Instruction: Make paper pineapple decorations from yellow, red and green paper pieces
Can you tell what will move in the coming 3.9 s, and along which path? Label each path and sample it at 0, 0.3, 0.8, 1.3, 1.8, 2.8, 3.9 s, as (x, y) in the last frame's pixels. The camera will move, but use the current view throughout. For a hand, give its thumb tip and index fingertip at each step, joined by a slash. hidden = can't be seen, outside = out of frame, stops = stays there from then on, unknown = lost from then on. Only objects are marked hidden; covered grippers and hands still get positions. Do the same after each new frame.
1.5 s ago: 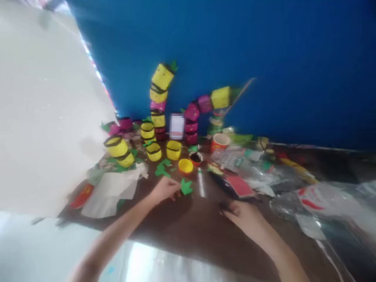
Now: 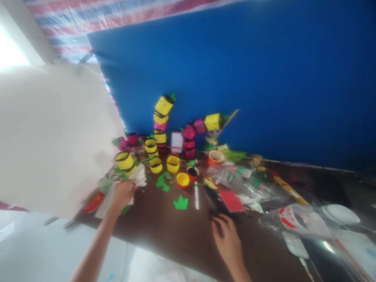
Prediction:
white tape roll: (139, 179) (135, 181) (164, 190) (186, 204) (186, 207) (182, 214) (176, 202)
left hand: (135, 186)/(137, 181) (131, 178)/(130, 174) (156, 194)/(157, 191) (175, 208)/(175, 192) (175, 207)/(179, 206) (182, 224)/(188, 222) (180, 213)/(181, 214)
right hand: (215, 223)/(214, 219) (214, 223)/(214, 219) (199, 217)/(197, 206) (197, 209)/(195, 207) (199, 213)/(199, 205) (193, 211)/(191, 212) (192, 214)/(191, 209)

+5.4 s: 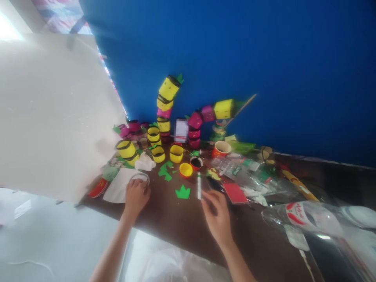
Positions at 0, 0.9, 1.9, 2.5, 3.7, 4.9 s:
green paper leaf crown: (183, 193) (186, 189) (187, 189) (184, 185) (189, 185) (187, 186)
left hand: (147, 186)/(148, 182) (185, 187)/(180, 183) (186, 191)/(182, 185) (182, 186)/(176, 183) (185, 189)/(180, 185) (186, 190)/(182, 187)
right hand: (204, 200)/(202, 193) (189, 196)/(189, 194) (189, 192)/(194, 187) (189, 192)/(194, 186) (190, 192)/(187, 189) (193, 191)/(190, 191)

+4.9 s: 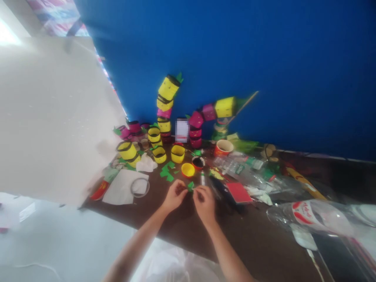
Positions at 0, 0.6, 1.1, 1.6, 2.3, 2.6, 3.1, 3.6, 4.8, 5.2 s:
left hand: (189, 190)/(185, 188) (184, 185)/(179, 183) (188, 190)/(183, 187) (189, 191)/(184, 187) (189, 192)/(185, 188) (189, 192)/(185, 189) (189, 194)/(184, 189) (190, 194)/(183, 188) (169, 173)/(168, 172) (134, 160)/(116, 157)
right hand: (196, 191)/(193, 191) (203, 188)/(202, 188) (191, 192)/(190, 191) (193, 191)/(192, 191) (193, 191)/(192, 192) (195, 190)/(194, 191) (197, 189)/(195, 191) (195, 189)/(196, 189) (200, 189)/(200, 187) (199, 188)/(200, 188)

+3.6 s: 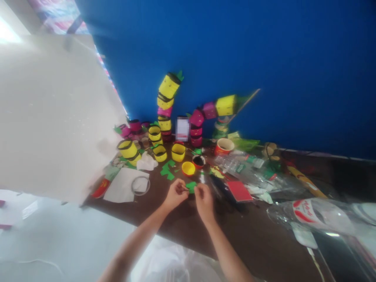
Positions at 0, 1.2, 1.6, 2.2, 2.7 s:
green paper leaf crown: (191, 187) (195, 184) (194, 185) (193, 186) (202, 180)
yellow paper pineapple body with black trim: (128, 148) (128, 148) (127, 149) (130, 149) (170, 171)
left hand: (190, 192)/(184, 187) (169, 171)/(168, 171) (134, 158)/(117, 156) (141, 153)/(113, 148) (167, 175)/(159, 155)
right hand: (196, 187)/(196, 188) (200, 187)/(201, 186) (200, 186)/(200, 186) (199, 187)/(200, 187) (209, 185)/(211, 184)

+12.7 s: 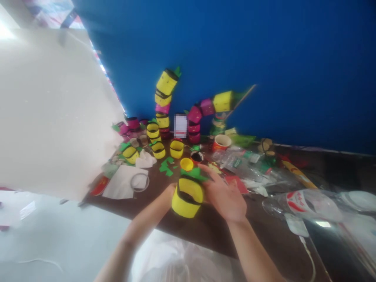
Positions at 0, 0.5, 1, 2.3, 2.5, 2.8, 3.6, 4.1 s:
green paper leaf crown: (194, 175) (191, 168) (198, 179) hidden hidden hidden (123, 147) (155, 164)
yellow paper pineapple body with black trim: (187, 197) (184, 190) (186, 199) hidden hidden hidden (132, 158) (162, 169)
right hand: (229, 171)/(199, 164) (223, 166)/(203, 158) (195, 185)/(188, 175) (207, 164)/(204, 162) (203, 169)/(200, 168) (202, 171)/(199, 169) (213, 181)/(210, 181) (211, 182)/(209, 183)

